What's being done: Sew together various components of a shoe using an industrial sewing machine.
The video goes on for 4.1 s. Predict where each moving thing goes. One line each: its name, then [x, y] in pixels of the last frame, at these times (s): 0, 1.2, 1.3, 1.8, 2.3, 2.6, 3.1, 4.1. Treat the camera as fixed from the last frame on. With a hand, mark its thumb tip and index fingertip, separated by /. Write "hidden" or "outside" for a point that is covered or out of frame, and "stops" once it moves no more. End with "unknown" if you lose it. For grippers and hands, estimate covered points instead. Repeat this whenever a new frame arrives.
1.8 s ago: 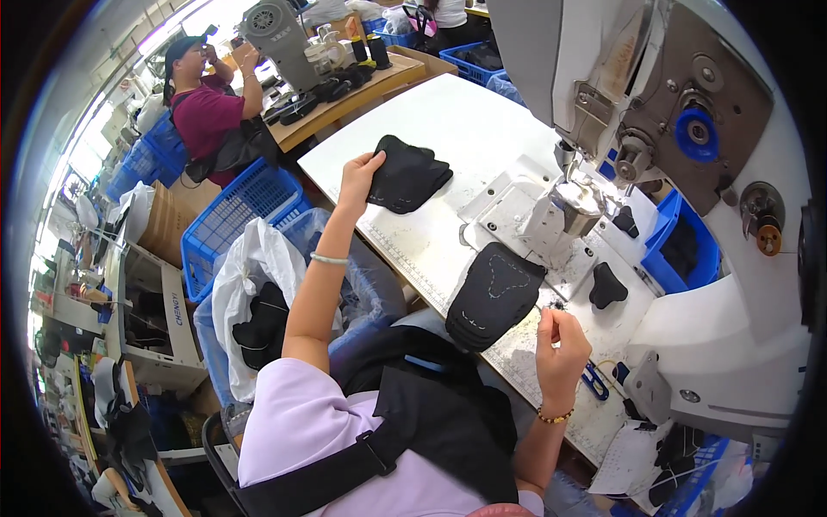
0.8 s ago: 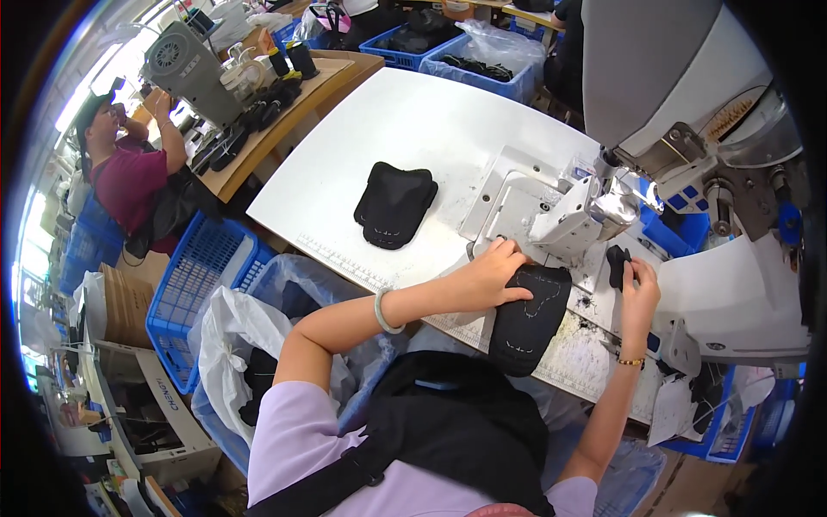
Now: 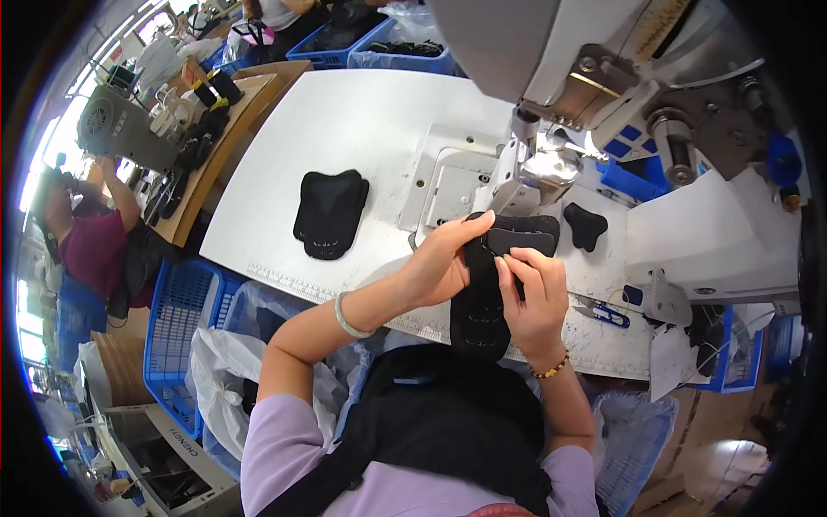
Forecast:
black mesh shoe tongue: [494, 269] [498, 252] [493, 255] [517, 252] [480, 235] [473, 241] [458, 251] [509, 187]
black T-shaped patch: [518, 244] [507, 232] [504, 231] [527, 226] [486, 207] [475, 214] [457, 223] [508, 164]
left hand: [489, 219]/[505, 224] [501, 236]/[506, 235] [500, 237]/[505, 236] [514, 231]/[521, 231] [476, 206]/[484, 202] [468, 212]/[476, 209] [448, 224]/[456, 219] [499, 146]/[506, 146]
right hand: [502, 264]/[511, 261] [515, 241]/[531, 249] [515, 241]/[531, 250] [552, 262]/[557, 253] [517, 252]/[498, 233] [506, 251]/[492, 234] [499, 250]/[478, 238] [518, 217]/[526, 174]

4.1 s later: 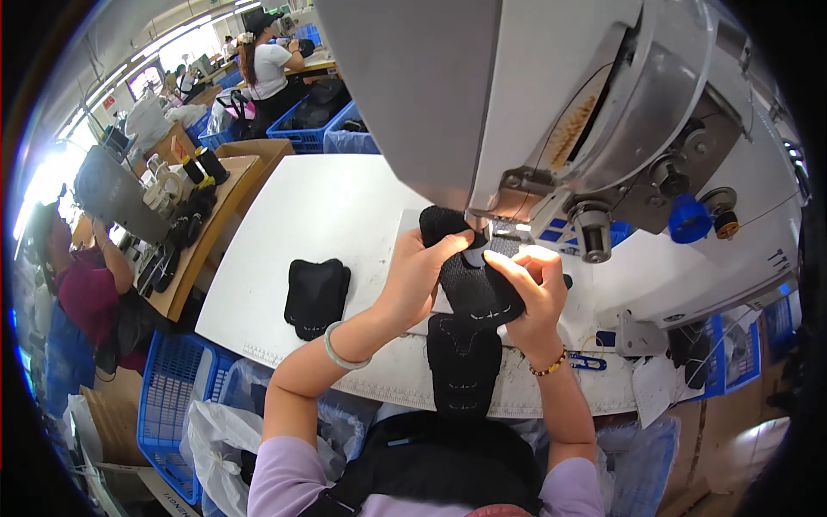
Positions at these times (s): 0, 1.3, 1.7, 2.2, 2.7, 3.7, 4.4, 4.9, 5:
black T-shaped patch: [473, 248] [478, 257] [473, 247] [462, 245] [458, 242] [455, 258] [458, 264] [476, 268] [474, 269]
left hand: [463, 235]/[469, 233] [472, 243]/[479, 241] [469, 234]/[474, 227] [466, 237]/[474, 242] [465, 239]/[474, 248] [445, 244]/[454, 244] [463, 253]/[467, 246] [468, 257]/[473, 257] [466, 257]/[471, 263]
right hand: [486, 293]/[489, 257] [504, 306]/[491, 265] [509, 296]/[491, 260] [521, 298]/[509, 274] [517, 288]/[512, 269] [531, 262]/[539, 269] [529, 276]/[548, 259] [495, 296]/[511, 280] [499, 295]/[505, 278]

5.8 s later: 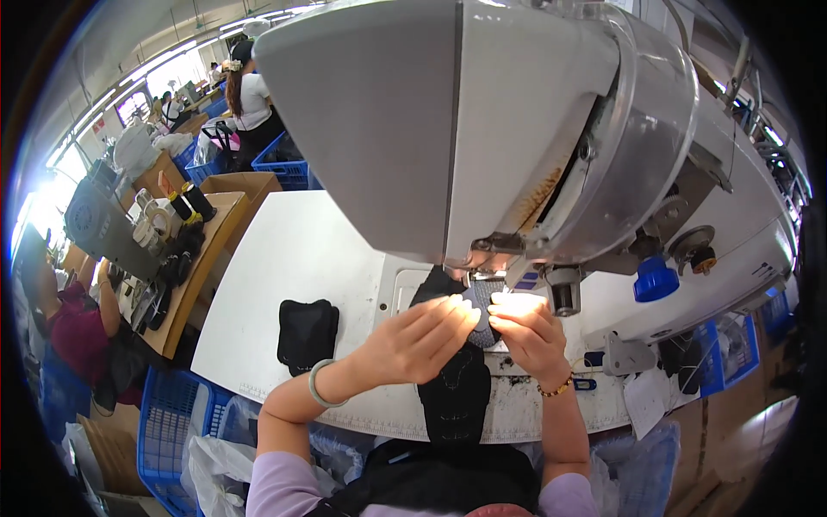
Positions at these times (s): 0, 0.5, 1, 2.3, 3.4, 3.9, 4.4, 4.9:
black mesh shoe tongue: [470, 306] [466, 299] [462, 292] [474, 292] [470, 308] [462, 301] [459, 294] [442, 285]
black T-shaped patch: [470, 306] [465, 299] [465, 291] [473, 289] [469, 303] [464, 295] [459, 289] [456, 291]
left hand: [452, 332]/[470, 312] [438, 306]/[461, 291] [433, 290]/[450, 282] [436, 308]/[462, 288] [443, 317]/[458, 290] [438, 300]/[452, 282] [429, 299]/[440, 277] [442, 258]/[447, 250]
right hand: [496, 328]/[494, 324] [486, 326]/[473, 316] [475, 315]/[474, 295] [483, 307]/[484, 292] [484, 334]/[481, 330] [486, 321]/[476, 309] [480, 316]/[478, 302] [477, 315]/[474, 297]

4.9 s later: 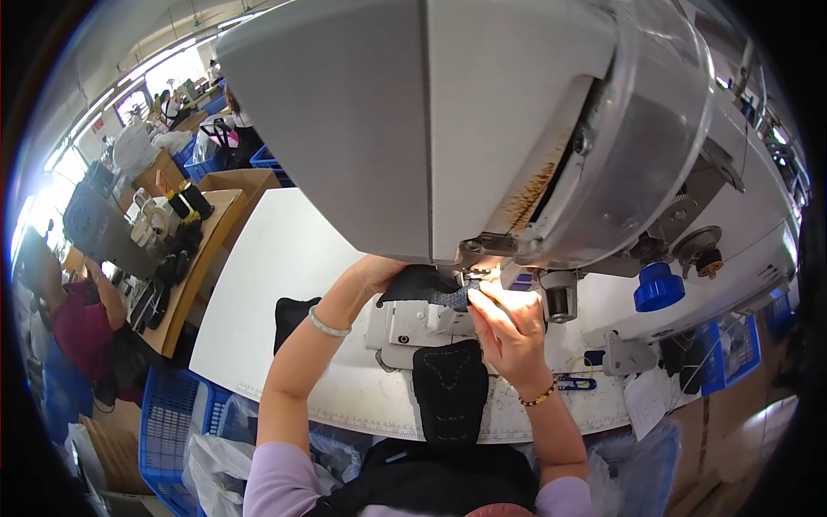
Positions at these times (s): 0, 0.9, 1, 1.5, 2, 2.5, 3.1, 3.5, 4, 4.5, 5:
black mesh shoe tongue: [437, 286] [439, 308] [439, 307] [461, 319] [472, 319] [458, 310] [458, 301] [428, 292] [304, 333] stops
black T-shaped patch: [451, 291] [457, 294] [457, 293] [443, 306] [443, 298] [443, 284] [449, 273] [424, 269] [303, 318] stops
black mesh shoe tongue: [451, 390] [451, 390] [451, 390] [451, 390] [451, 390] [451, 390] [451, 390] [451, 390] [451, 390] [444, 392] [454, 362]
black T-shaped patch: [535, 312] [535, 312] [535, 312] [535, 312] [535, 312] [535, 312] [535, 312] [535, 312] [531, 315] [450, 363] [459, 355]
left hand: [437, 257]/[443, 249] [436, 286]/[445, 280] [436, 284]/[447, 280] [443, 305]/[449, 291] [461, 306]/[458, 288] [448, 284]/[451, 273] [439, 277]/[448, 272] [398, 258]/[408, 253] [356, 348]/[345, 330] [444, 362]/[428, 351] [454, 342]/[462, 334]
right hand: [473, 316]/[469, 298] [460, 327]/[451, 308] [459, 329]/[447, 310] [481, 331]/[477, 317] [501, 318]/[501, 305] [503, 323]/[489, 312] [508, 314]/[506, 308] [555, 281]/[563, 275] [538, 317]/[545, 315] [457, 375]/[462, 376] [476, 358]/[495, 349]

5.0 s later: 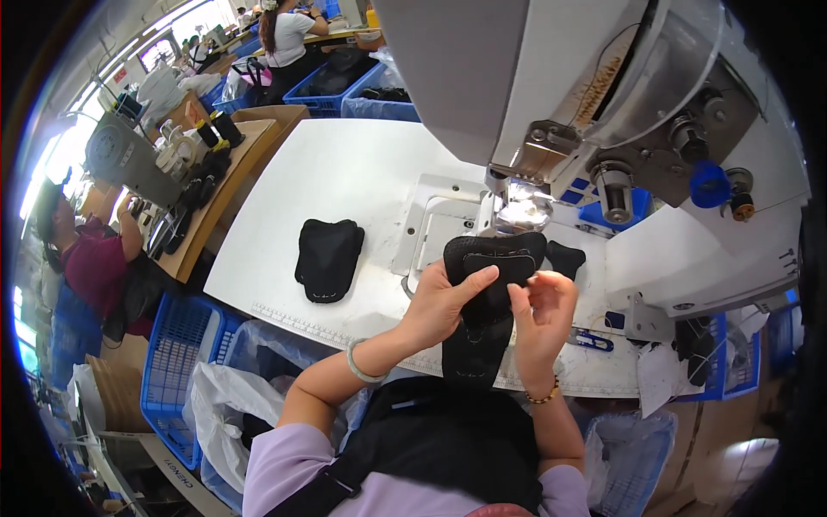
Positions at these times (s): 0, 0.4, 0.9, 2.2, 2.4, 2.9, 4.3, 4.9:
black mesh shoe tongue: [488, 284] [490, 284] [493, 278] [498, 229] [498, 231] [492, 220] stops
black T-shaped patch: [499, 270] [497, 266] [496, 253] [498, 204] [498, 206] [492, 192] [475, 198] [468, 207]
left hand: [488, 267]/[497, 262] [489, 269]/[497, 270] [484, 253]/[490, 257] [490, 209]/[490, 208] [491, 210]/[490, 212] [489, 199]/[495, 194] [483, 202]/[489, 197] [474, 202]/[481, 196]
right hand: [507, 288]/[527, 281] [506, 280]/[517, 283] [505, 298]/[495, 290] [508, 260]/[508, 235] [511, 270]/[503, 233] [513, 261]/[503, 225] [552, 238]/[553, 227] [552, 232]/[564, 222]

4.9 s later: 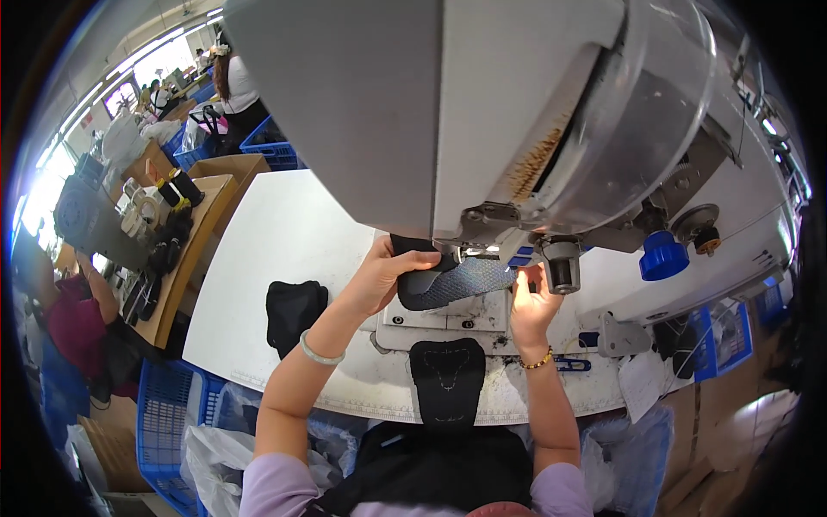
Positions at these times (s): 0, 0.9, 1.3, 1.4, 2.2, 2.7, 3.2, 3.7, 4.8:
black T-shaped patch: [421, 271] [441, 281] [450, 276] [453, 276] [467, 276] [457, 268] [453, 262] [461, 267] [445, 289]
left hand: [429, 256]/[436, 248] [439, 272]/[440, 269] [410, 297]/[432, 274] [432, 303]/[454, 283] [439, 299]/[459, 277] [427, 273]/[443, 260] [418, 262]/[436, 253] [411, 276]/[441, 264] [414, 303]/[442, 275]
right hand: [513, 269]/[524, 258] [474, 306]/[476, 290] [475, 307]/[465, 296] [479, 302]/[471, 295] [490, 295]/[483, 287] [472, 298]/[463, 284] [470, 293]/[470, 275] [464, 297]/[463, 285] [456, 314]/[461, 303]

